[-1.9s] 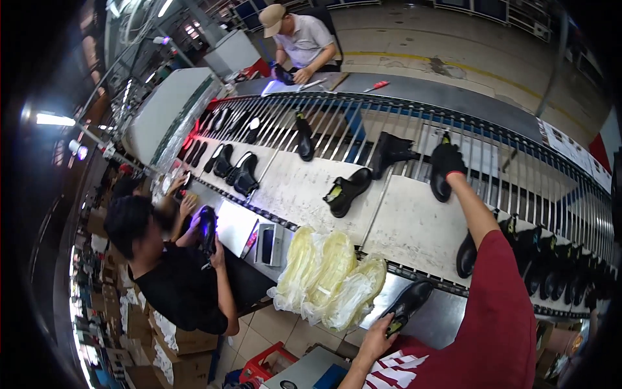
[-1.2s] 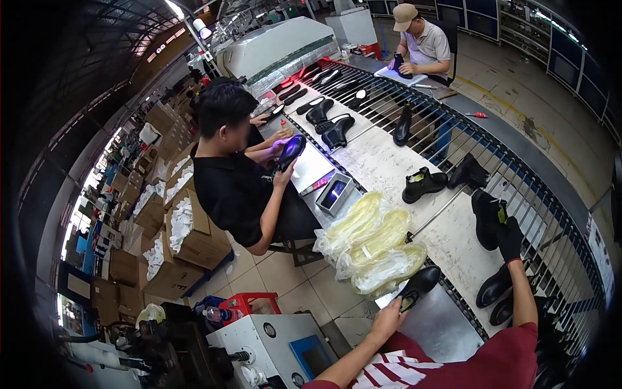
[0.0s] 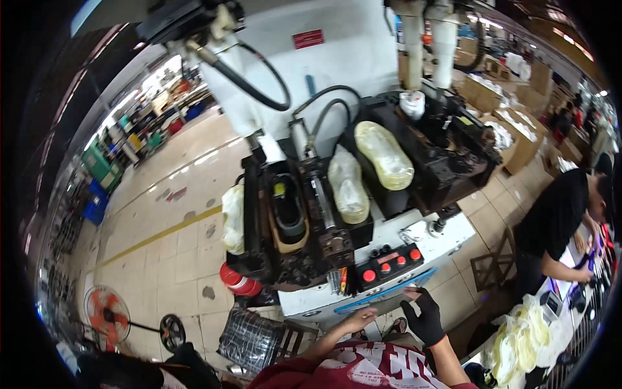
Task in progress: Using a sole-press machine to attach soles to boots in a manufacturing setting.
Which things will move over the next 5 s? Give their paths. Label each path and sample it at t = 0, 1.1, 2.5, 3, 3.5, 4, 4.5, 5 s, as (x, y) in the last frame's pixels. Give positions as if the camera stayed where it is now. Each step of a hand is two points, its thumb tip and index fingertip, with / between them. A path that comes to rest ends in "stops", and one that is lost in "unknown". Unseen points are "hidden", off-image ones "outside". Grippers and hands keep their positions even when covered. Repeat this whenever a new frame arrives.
black ankle boot: (480, 376) (480, 376) (480, 376) (480, 376) (478, 370) (383, 302) (264, 208) (284, 202)
black ankle boot: (288, 207) (311, 183) outside outside outside hidden hidden hidden
left hand: (375, 317)/(377, 312) (330, 223)/(331, 206) (491, 353)/(493, 353) (468, 340)/(470, 338) (438, 339)/(442, 333) (368, 305)/(368, 288) (264, 207)/(256, 201) (288, 190)/(279, 193)
right hand: (406, 304)/(407, 294) (308, 162)/(319, 157) outside outside (473, 372)/(481, 367) (422, 320)/(424, 285) (408, 272)/(403, 261) (406, 272)/(403, 270)

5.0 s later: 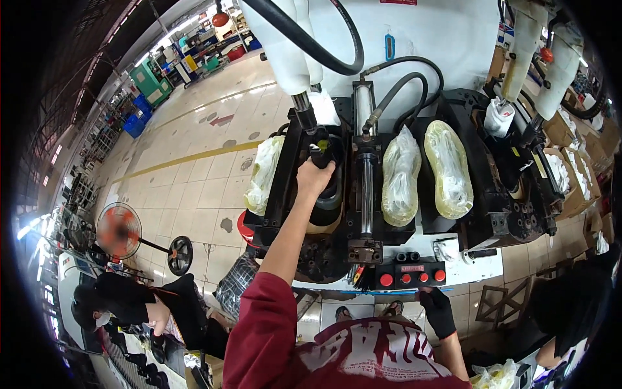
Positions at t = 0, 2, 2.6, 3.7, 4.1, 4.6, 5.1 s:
black ankle boot: (325, 175) (320, 143) stops
black ankle boot: (505, 161) (505, 161) (509, 169) (574, 285) hidden outside outside
left hand: (333, 163)/(323, 161) (423, 315)/(435, 298) (499, 214)/(493, 195) (540, 228)/(541, 219) (524, 357)/(539, 330) outside outside
right hand: (422, 295)/(419, 291) (415, 310)/(416, 300) (495, 179)/(512, 162) (531, 315)/(539, 300) (478, 378)/(492, 364) outside outside

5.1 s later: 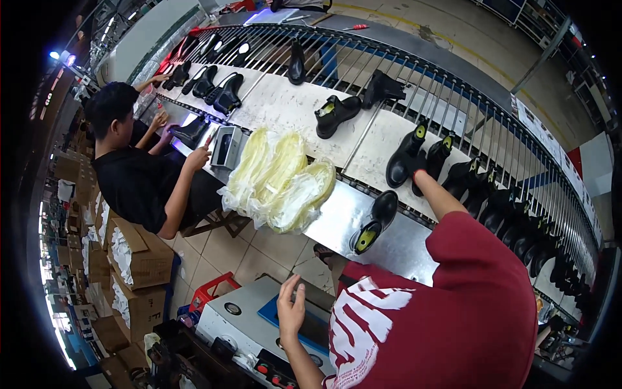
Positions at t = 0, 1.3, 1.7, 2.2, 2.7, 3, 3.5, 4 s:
black ankle boot: (375, 222) (199, 380) outside outside outside outside outside (189, 386)
left hand: (306, 282)/(304, 273) outside/(216, 388) (303, 368)/(298, 363) (318, 359)/(319, 354) (290, 340)/(287, 334) (293, 326)/(292, 320) (274, 357)/(267, 358) (283, 344)/(267, 351)
right hand: (420, 144)/(433, 139) (192, 364)/(189, 360) outside outside/(181, 382) outside/(182, 386) (191, 388)/(186, 382) (192, 387)/(185, 380) (196, 381)/(189, 374)

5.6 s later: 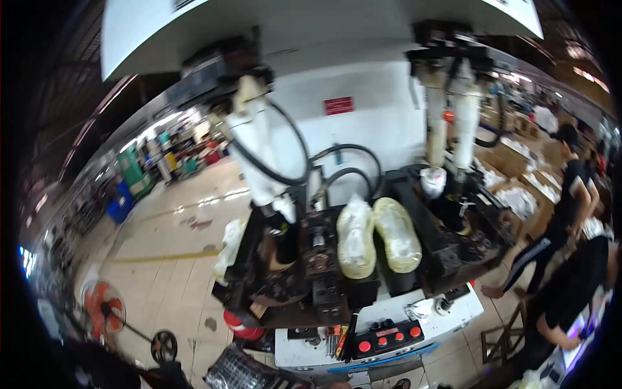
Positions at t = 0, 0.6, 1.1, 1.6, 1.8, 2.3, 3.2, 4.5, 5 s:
black ankle boot: (283, 240) (283, 240) (283, 240) (283, 240) (283, 240) (283, 240) (270, 260) (276, 277) (411, 357)
left hand: (381, 387)/(379, 386) outside outside outside outside outside (286, 294)/(285, 283) (274, 284)/(274, 276) (393, 338)/(384, 301)
right hand: (437, 369)/(440, 363) (441, 371)/(442, 369) (458, 362)/(455, 363) (436, 376)/(436, 376) (444, 375)/(441, 376) (418, 388)/(415, 387) (269, 271)/(286, 249) (300, 274)/(302, 267) (425, 378)/(448, 355)

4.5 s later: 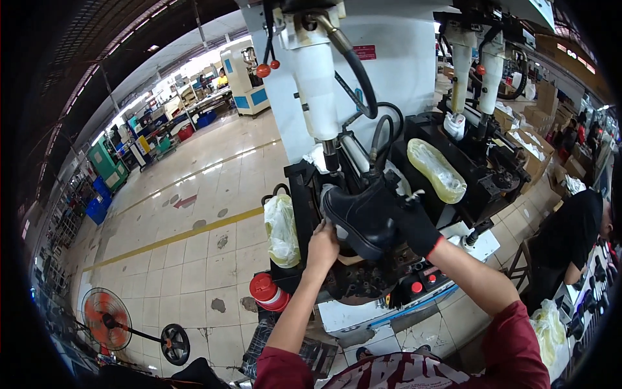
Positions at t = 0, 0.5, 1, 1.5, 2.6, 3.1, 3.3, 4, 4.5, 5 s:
black ankle boot: (362, 216) (519, 260) (552, 372) outside hidden hidden hidden outside stops
black ankle boot: hidden hidden hidden hidden (546, 370) (523, 358) (532, 353) (524, 359) (525, 336) (504, 326)
left hand: (343, 229)/(335, 221) (503, 247)/(486, 218) (534, 366)/(559, 349) (514, 341)/(517, 339) (527, 369)/(546, 357) (530, 351)/(533, 342) (538, 344)/(540, 335) (530, 350)/(533, 342) (529, 333)/(530, 319) (508, 326)/(507, 311)
right hand: (385, 210)/(382, 203) (502, 298)/(514, 276) (543, 379)/(543, 368) unknown

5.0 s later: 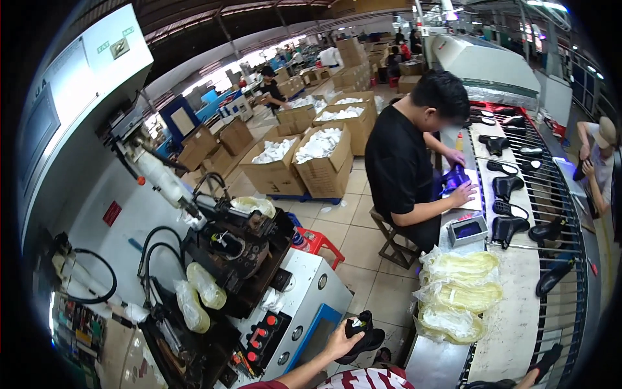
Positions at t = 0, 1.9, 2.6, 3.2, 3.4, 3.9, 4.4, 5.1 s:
black ankle boot: (360, 336) outside (155, 378) (169, 339) (169, 338) (157, 338) (147, 338) (147, 338)
left hand: (363, 333)/(353, 318) outside/(186, 385) (151, 388)/(154, 383) (162, 332)/(162, 338) (167, 332)/(167, 340) (167, 341)/(158, 348) outside (246, 252)/(242, 244)
right hand: (546, 305)/(542, 309) (319, 356)/(314, 349) (216, 341)/(214, 342) (303, 316)/(305, 320) (290, 324)/(290, 327) (260, 362)/(264, 360) (309, 373)/(317, 372) (237, 269)/(235, 253)

